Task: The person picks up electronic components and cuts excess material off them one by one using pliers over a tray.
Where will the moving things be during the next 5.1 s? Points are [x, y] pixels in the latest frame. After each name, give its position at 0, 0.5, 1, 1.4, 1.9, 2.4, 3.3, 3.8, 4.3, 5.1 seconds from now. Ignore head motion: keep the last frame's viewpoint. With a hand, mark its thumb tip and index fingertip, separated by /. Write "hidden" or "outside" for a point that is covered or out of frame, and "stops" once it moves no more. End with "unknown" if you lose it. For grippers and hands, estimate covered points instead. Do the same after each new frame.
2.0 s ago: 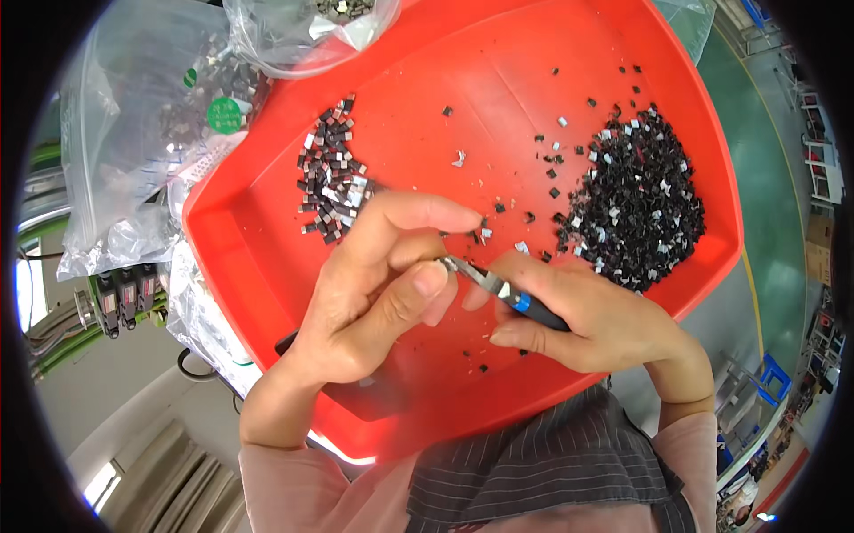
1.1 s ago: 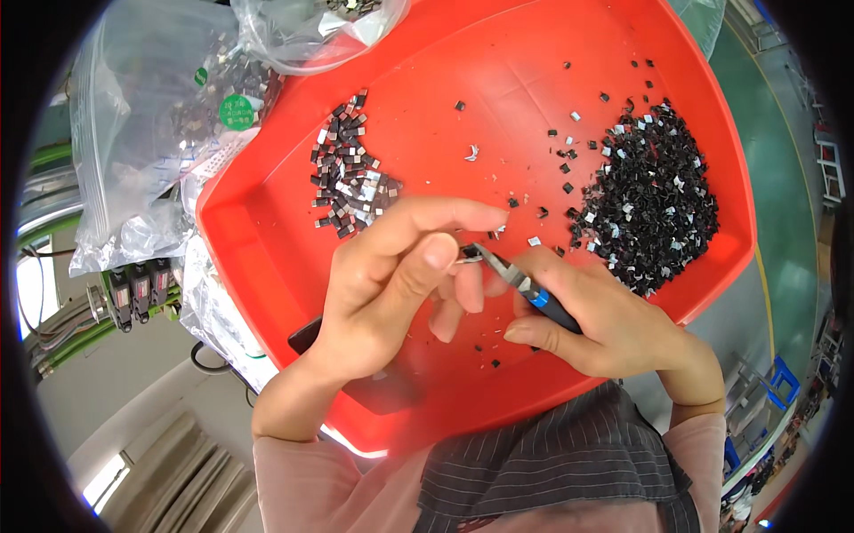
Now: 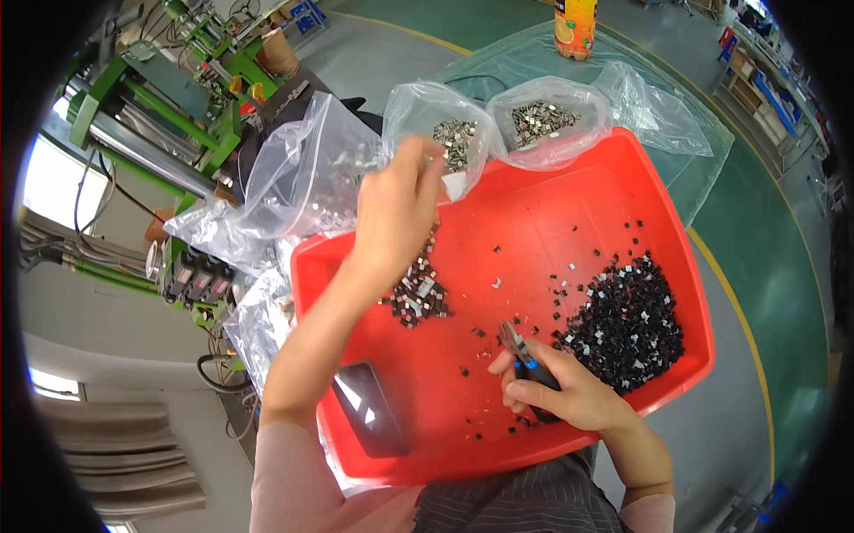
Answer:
black and blue cutting pliers: [526, 362] [524, 360] [530, 352] [534, 346] [529, 348] [527, 346] [534, 364] stops
small connector with black plastic casing: hidden hidden hidden hidden hidden [471, 302] [498, 324] [500, 333] stops
left hand: [439, 170]/[438, 157] [94, 397]/[93, 381] [112, 328]/[114, 301] [178, 223]/[220, 144] [408, 325]/[404, 319] [465, 301]/[473, 292] [486, 335]/[484, 318] [494, 344]/[487, 321] [496, 347]/[495, 330] [494, 346]/[494, 330]
right hand: [509, 386]/[498, 367] [508, 390]/[498, 371] [497, 382]/[490, 365] [516, 368]/[509, 354] [513, 370]/[504, 355] [507, 363]/[514, 333] [509, 378]/[515, 331] [508, 378]/[513, 334] [502, 383]/[514, 338] [503, 375]/[510, 342]

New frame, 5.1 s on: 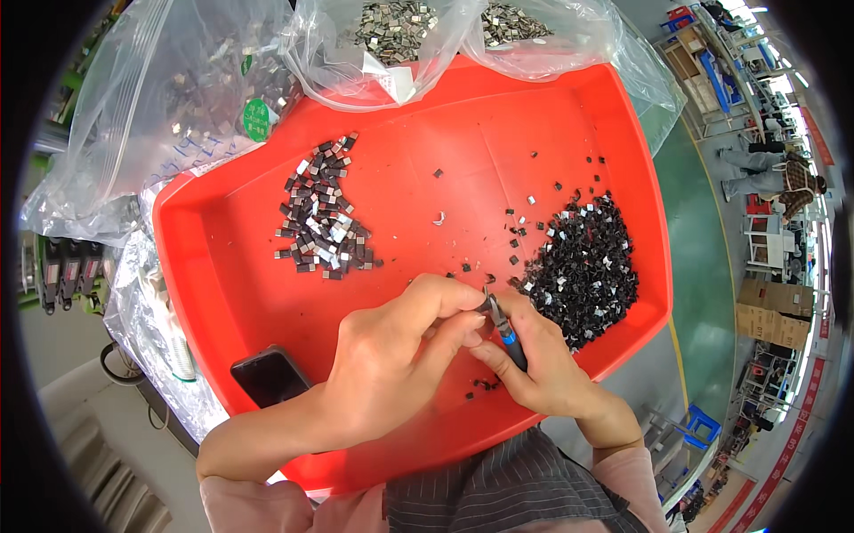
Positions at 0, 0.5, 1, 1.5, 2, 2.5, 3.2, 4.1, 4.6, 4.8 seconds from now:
black and blue cutting pliers: [508, 336] [506, 343] [496, 347] [490, 345] [492, 349] [494, 356] [490, 359] [501, 377] stops
small connector with black plastic casing: [483, 308] [477, 313] [468, 309] [466, 304] [459, 308] [460, 320] [459, 325] [471, 353] stops
left hand: [466, 319]/[468, 300] [465, 315]/[478, 282] [449, 319]/[464, 303] [451, 308]/[464, 296] [449, 318]/[448, 311] [448, 324]/[457, 318] [450, 325]/[448, 329] [461, 361]/[452, 329] [471, 367]/[458, 343] [465, 367]/[456, 344]
right hand: [469, 348]/[473, 304] [472, 356]/[481, 325] [472, 367]/[464, 324] [465, 362]/[464, 324] [466, 374]/[469, 333] [466, 385]/[461, 334] [464, 384]/[467, 338] [476, 403]/[473, 360] [489, 398]/[479, 351] [492, 390]/[484, 345]

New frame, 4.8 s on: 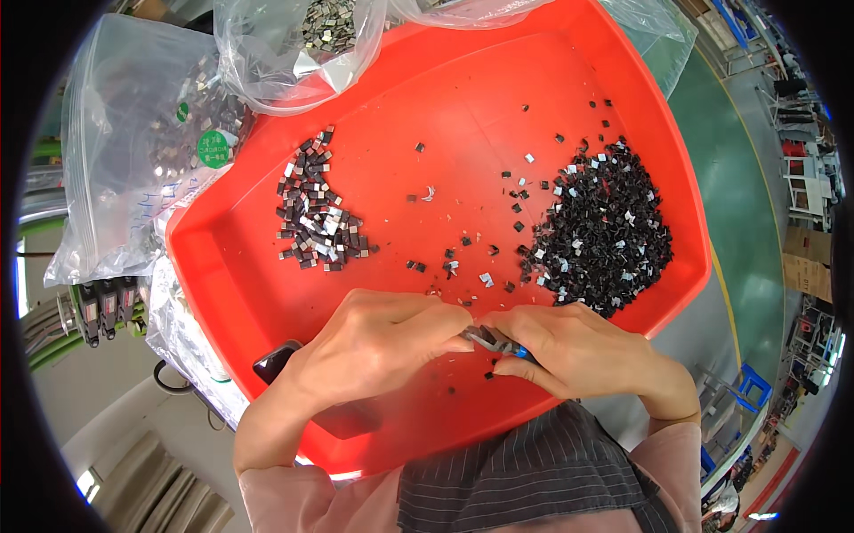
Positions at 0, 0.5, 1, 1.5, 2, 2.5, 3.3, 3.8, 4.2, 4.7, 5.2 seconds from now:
black and blue cutting pliers: [514, 350] [520, 352] [537, 377] [540, 367] [544, 367] [539, 382] [548, 380] [538, 365] [531, 328] [518, 327] [518, 351]
small connector with black plastic casing: [467, 334] [472, 337] [491, 362] [492, 356] [490, 371] [495, 393] [499, 370] [491, 354] [467, 320] [458, 317] [456, 324]
left hand: [464, 350]/[451, 326] [469, 355]/[454, 333] [483, 372]/[452, 350] [480, 371]/[469, 340] [453, 357]/[470, 340] [474, 398]/[466, 380] [471, 362]/[474, 343] [483, 362]/[519, 324] [461, 339]/[486, 292] [457, 333]/[464, 280] [452, 333]/[469, 296]
right hand: [503, 371]/[490, 324] [503, 372]/[503, 333] [516, 403]/[518, 358] [526, 388]/[516, 341] [559, 363]/[530, 333] [568, 371]/[537, 344] [534, 400]/[536, 362] [520, 386]/[518, 342] [517, 348]/[507, 295] [527, 334]/[509, 286] [498, 378]/[492, 335]

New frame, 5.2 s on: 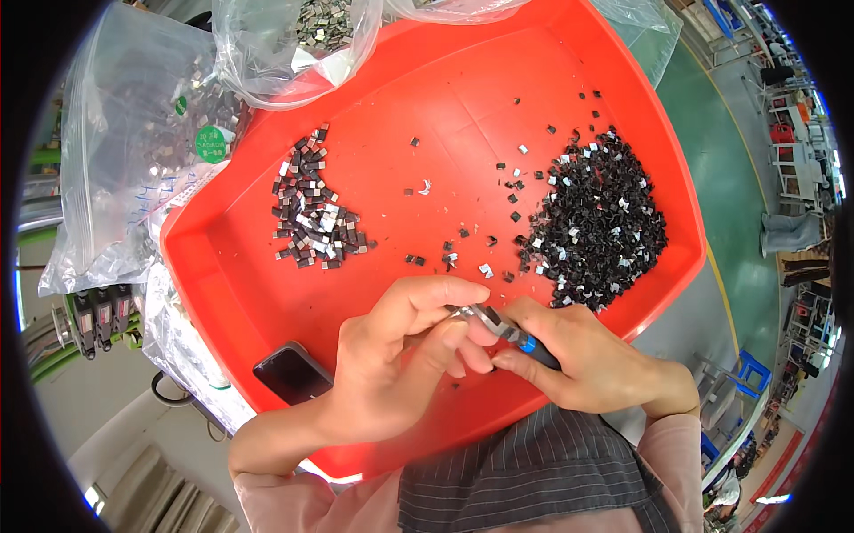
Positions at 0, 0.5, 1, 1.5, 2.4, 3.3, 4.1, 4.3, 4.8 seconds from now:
black and blue cutting pliers: [522, 340] [518, 319] [520, 342] [520, 345] [539, 344] [550, 309] [543, 332] [539, 331] [500, 319]
small connector with black plastic casing: [460, 313] [462, 304] [462, 316] [463, 318] [492, 330] [448, 248] hidden hidden hidden
left hand: [458, 322]/[472, 284] [459, 318]/[466, 270] [456, 325]/[481, 284] [464, 327]/[488, 294] [442, 318]/[473, 286] [440, 263]/[449, 256] [330, 212]/[328, 201] [328, 221]/[326, 210] [415, 262]/[434, 239]
right hand: [503, 368]/[495, 326] [519, 332]/[508, 284] [502, 373]/[491, 342] [499, 373]/[492, 336] [519, 377]/[512, 367] [516, 326]/[509, 299] [511, 346]/[499, 310] [507, 345]/[496, 309] [475, 341]/[470, 299]

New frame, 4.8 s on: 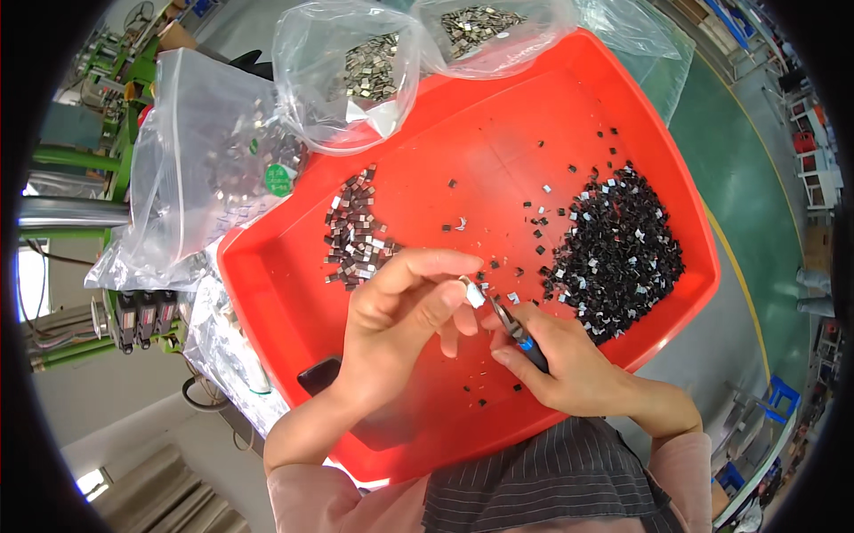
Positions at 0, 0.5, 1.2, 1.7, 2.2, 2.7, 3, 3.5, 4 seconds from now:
small connector with white plastic casing: [472, 293] [501, 307] [505, 303] [504, 303] [503, 306] [505, 305] [504, 305] [489, 308] [493, 307]
left hand: [450, 285]/[466, 267] [484, 319]/[484, 295] [480, 316]/[488, 296] [482, 313]/[488, 288] [488, 310]/[496, 278] [484, 312]/[488, 299] [482, 308]/[488, 301] [472, 298]/[483, 294] [473, 299]/[483, 292]
right hand: [500, 358]/[498, 322] [495, 346]/[500, 302] [500, 348]/[504, 295] [500, 345]/[505, 310] [507, 343]/[510, 317] [499, 347]/[505, 324] [498, 346]/[508, 325] [503, 355]/[500, 329] [499, 367]/[500, 335]

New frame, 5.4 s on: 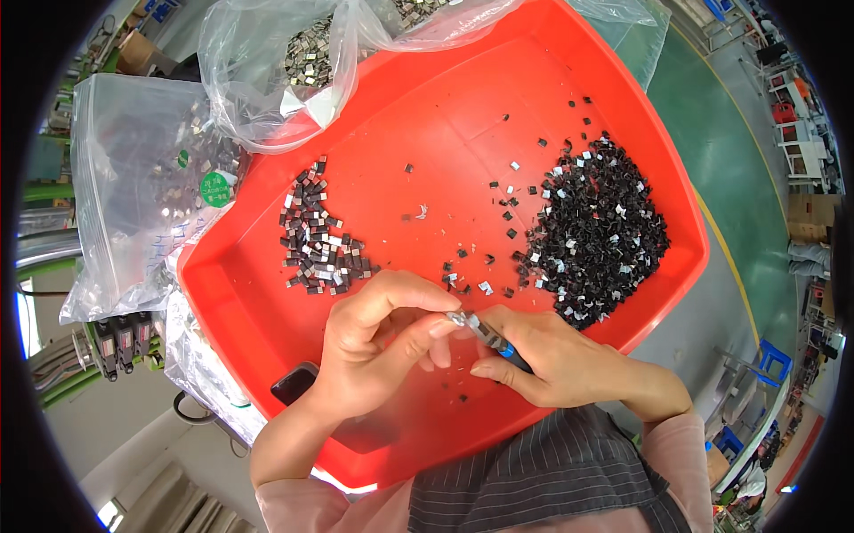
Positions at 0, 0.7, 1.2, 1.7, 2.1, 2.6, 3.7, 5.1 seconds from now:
left hand: [440, 328]/[451, 306] [444, 326]/[455, 312] [454, 336]/[450, 317] [452, 336]/[450, 317] [447, 330]/[456, 297] [450, 331]/[484, 296] [451, 332]/[458, 319] [444, 329]/[445, 334]
right hand: [475, 373]/[473, 331] [475, 373]/[483, 335] [479, 377]/[485, 345] [476, 378]/[480, 348] [478, 379]/[483, 347] [479, 374]/[473, 330] [482, 379]/[481, 343] [480, 377]/[489, 338]

